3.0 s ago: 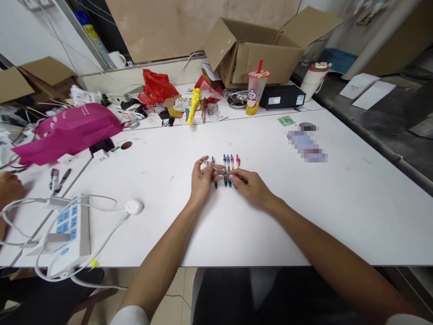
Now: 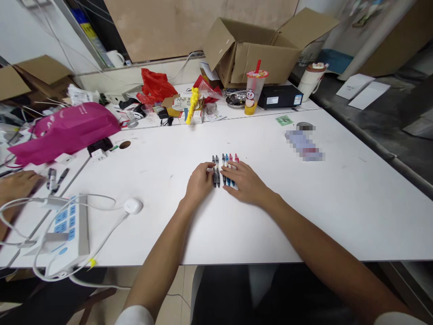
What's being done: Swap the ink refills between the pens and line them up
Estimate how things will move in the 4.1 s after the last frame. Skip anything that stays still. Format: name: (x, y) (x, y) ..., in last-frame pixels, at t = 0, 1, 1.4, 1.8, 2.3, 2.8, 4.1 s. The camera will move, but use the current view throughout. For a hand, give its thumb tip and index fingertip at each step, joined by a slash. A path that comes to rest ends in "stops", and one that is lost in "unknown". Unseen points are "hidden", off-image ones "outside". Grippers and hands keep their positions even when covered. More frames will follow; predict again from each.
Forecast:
black gel pen: (224, 170) (213, 163) (214, 166) (215, 166) (216, 167) (216, 166) (214, 162)
left hand: (214, 172)/(217, 167) (204, 155)/(207, 156) (212, 158)/(209, 158) (213, 159)/(210, 161) (211, 157)/(209, 159) (213, 159)/(209, 158) (193, 156)/(194, 161)
right hand: (225, 186)/(217, 173) (232, 172)/(226, 169) (227, 172)/(227, 186) (228, 174)/(226, 178) (228, 173)/(227, 167) (228, 172)/(227, 166) (242, 162)/(245, 162)

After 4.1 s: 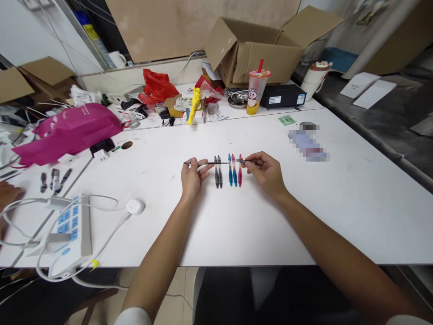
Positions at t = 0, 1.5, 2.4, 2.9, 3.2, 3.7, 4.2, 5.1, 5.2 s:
left hand: (195, 156)/(196, 161) (196, 155)/(197, 159) (203, 156)/(202, 160) (203, 156)/(203, 161) (202, 156)/(202, 161) (210, 157)/(207, 162) (218, 159)/(214, 161) (215, 159)/(214, 157) (215, 159)/(214, 158)
right hand: (245, 163)/(247, 162) (240, 162)/(242, 173) (237, 167)/(239, 174) (238, 167)/(235, 166) (234, 173)/(231, 170) (234, 175)/(228, 169) (232, 176)/(230, 177) (227, 180)/(228, 182) (227, 179)/(227, 182)

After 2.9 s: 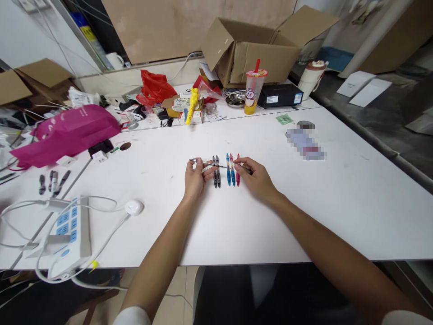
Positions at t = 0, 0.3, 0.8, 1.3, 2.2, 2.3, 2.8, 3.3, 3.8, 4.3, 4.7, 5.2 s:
black gel pen: (218, 165) (218, 166) (220, 167) (218, 167) (215, 168) (215, 168) (215, 168) (214, 170) (214, 171) (214, 176) (215, 176) (224, 170)
left hand: (201, 156)/(201, 161) (201, 156)/(200, 161) (208, 157)/(205, 162) (215, 159)/(212, 161) (213, 159)/(212, 157) (213, 159)/(212, 157) (215, 160)/(213, 158) (215, 162)/(214, 159) (217, 163)/(214, 161) (215, 163)/(208, 157) (216, 163)/(209, 156) (214, 166)/(215, 164)
right hand: (236, 166)/(233, 166) (232, 172)/(229, 169) (232, 174)/(226, 169) (230, 175)/(228, 176) (225, 179)/(226, 181) (225, 178)/(225, 181) (225, 178)/(228, 185) (224, 180)/(229, 192) (221, 183)/(228, 195) (229, 173)/(226, 180) (221, 201)/(212, 188) (222, 184)/(216, 179)

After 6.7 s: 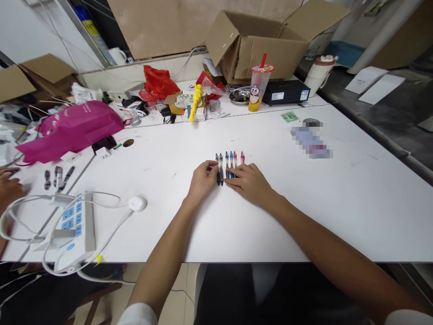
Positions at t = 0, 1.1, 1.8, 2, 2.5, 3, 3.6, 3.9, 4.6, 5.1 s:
blue gel pen: (231, 167) (231, 167) (235, 159) (232, 147) (220, 168) (220, 164) stops
left hand: (216, 167)/(219, 166) (217, 172)/(220, 166) (216, 167)/(219, 165) (212, 159)/(214, 159) (215, 158)/(214, 158) (218, 154)/(214, 159) (218, 156)/(218, 156) (214, 154)/(214, 156) (215, 155)/(213, 155) (197, 152)/(197, 155)
right hand: (229, 182)/(225, 184) (229, 185)/(224, 176) (238, 167)/(231, 162) (242, 165)/(234, 158) (232, 171)/(234, 185) (229, 176)/(233, 179) (237, 163)/(234, 164) (237, 163)/(237, 161) (233, 169)/(231, 167) (240, 168)/(236, 165)

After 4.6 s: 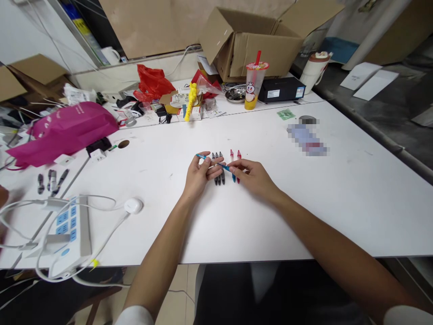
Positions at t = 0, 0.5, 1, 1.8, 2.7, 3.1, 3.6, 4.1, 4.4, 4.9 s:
blue gel pen: (217, 163) (217, 161) (219, 162) (226, 158) (222, 161) (224, 164) (218, 163) (222, 165) stops
left hand: (211, 155)/(209, 155) (193, 153)/(192, 155) (199, 153)/(198, 154) (189, 154)/(185, 156) (195, 154)/(193, 158) (208, 156)/(203, 159) (207, 156)/(203, 159) (208, 155)/(203, 160) (213, 157)/(208, 160) (218, 159)/(212, 161)
right hand: (229, 169)/(227, 167) (236, 167)/(233, 164) (233, 166)/(233, 167) (239, 160)/(241, 167) (237, 162)/(244, 172) (233, 166)/(237, 171) (236, 163)/(234, 170) (233, 170)/(230, 169) (231, 170)/(228, 171) (231, 169)/(233, 170)

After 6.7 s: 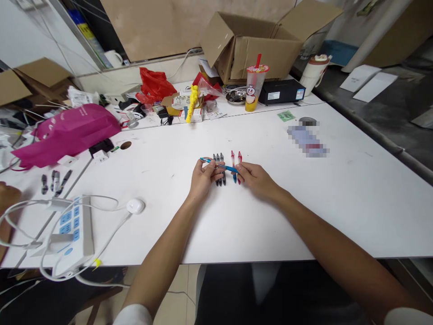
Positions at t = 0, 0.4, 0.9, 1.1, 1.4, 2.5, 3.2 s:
blue gel pen: (219, 165) (219, 165) (216, 166) (217, 170) (216, 172) (227, 169) (227, 169)
left hand: (218, 159)/(212, 162) (217, 160)/(212, 163) (217, 161)/(212, 162) (215, 160)/(205, 154) (216, 161)/(207, 155) (211, 161)/(212, 160) (210, 161)/(211, 161)
right hand: (234, 169)/(235, 176) (232, 170)/(236, 178) (230, 172)/(230, 184) (232, 171)/(228, 177) (231, 179)/(225, 173) (227, 185)/(224, 179) (227, 185)/(224, 175)

